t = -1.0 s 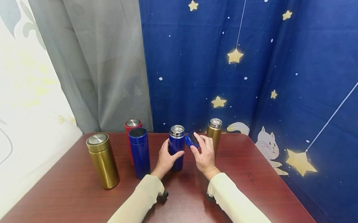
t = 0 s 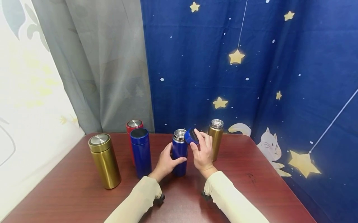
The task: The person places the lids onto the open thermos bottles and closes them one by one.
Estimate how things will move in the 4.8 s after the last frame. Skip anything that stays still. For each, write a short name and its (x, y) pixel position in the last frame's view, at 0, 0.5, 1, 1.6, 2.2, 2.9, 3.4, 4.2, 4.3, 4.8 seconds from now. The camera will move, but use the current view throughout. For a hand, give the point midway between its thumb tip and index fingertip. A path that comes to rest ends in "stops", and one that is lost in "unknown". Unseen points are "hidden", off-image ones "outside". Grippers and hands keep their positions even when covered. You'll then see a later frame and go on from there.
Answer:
blue thermos bottle: (180, 152) (180, 153) (180, 155) (180, 156) stops
blue thermos lid with black top: (191, 136) (189, 133) (185, 132) (180, 134) stops
right hand: (190, 137) (188, 133) (183, 132) (177, 133) (177, 136) (177, 136) (174, 136) (182, 128) (185, 129) (192, 133)

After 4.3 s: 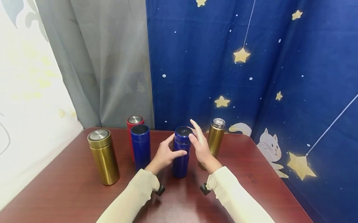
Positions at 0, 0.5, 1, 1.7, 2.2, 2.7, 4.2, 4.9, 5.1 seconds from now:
right hand: (187, 127) (195, 132) (183, 131) (193, 135) (186, 132) (180, 135) (178, 137) stops

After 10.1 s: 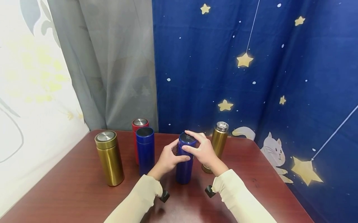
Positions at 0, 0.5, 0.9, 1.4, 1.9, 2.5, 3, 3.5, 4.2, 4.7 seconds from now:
blue thermos bottle: (185, 164) (184, 165) (185, 163) (184, 158) (184, 154) (182, 151) (179, 148) (177, 145) (175, 143) (175, 142)
blue thermos lid with black top: (187, 139) (187, 139) (187, 137) (186, 134) (185, 131) (183, 129) (180, 126) (178, 124) (175, 122) (176, 122)
left hand: (185, 147) (184, 146) (183, 144) (182, 141) (181, 139) (178, 137) (176, 134) (173, 132) (171, 130) (171, 129)
right hand: (181, 139) (180, 139) (182, 136) (189, 140) (191, 148) (197, 155) (201, 159) (202, 164) (205, 168) (208, 173)

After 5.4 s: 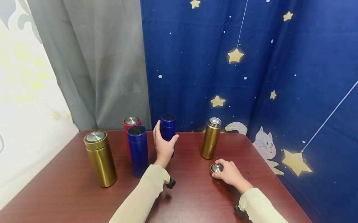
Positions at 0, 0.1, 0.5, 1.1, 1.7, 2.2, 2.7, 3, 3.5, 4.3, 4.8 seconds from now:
slim gold thermos bottle: (211, 139) (211, 139) (211, 139) (211, 139) (211, 139) (211, 139) (211, 140) (211, 141) (211, 143) (209, 145) (206, 147)
gold thermos lid with silver top: (216, 169) (219, 168) (223, 165) (227, 161) (224, 161) (224, 161) (224, 161) (224, 158) (223, 155) (222, 153) (219, 151)
left hand: (165, 127) (165, 128) (167, 133) (186, 137) (205, 139) (209, 137) (207, 138) (208, 138) (207, 140) (207, 142) (205, 146)
right hand: (211, 170) (213, 169) (218, 165) (222, 160) (220, 160) (220, 160) (219, 159) (219, 156) (217, 153) (218, 150) (216, 149)

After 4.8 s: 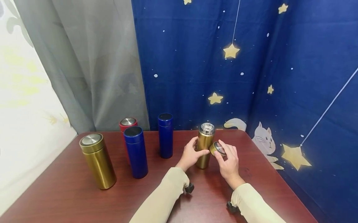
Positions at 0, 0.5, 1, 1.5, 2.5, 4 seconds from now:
slim gold thermos bottle: (204, 146) (202, 148) (200, 150) (197, 152) (194, 158) (192, 161)
gold thermos lid with silver top: (218, 149) (216, 147) (217, 144) (213, 138) (197, 133) (194, 135)
left hand: (203, 144) (200, 146) (198, 148) (195, 151) (192, 155) (192, 145)
right hand: (214, 147) (213, 145) (214, 141) (211, 136) (191, 133) (188, 136)

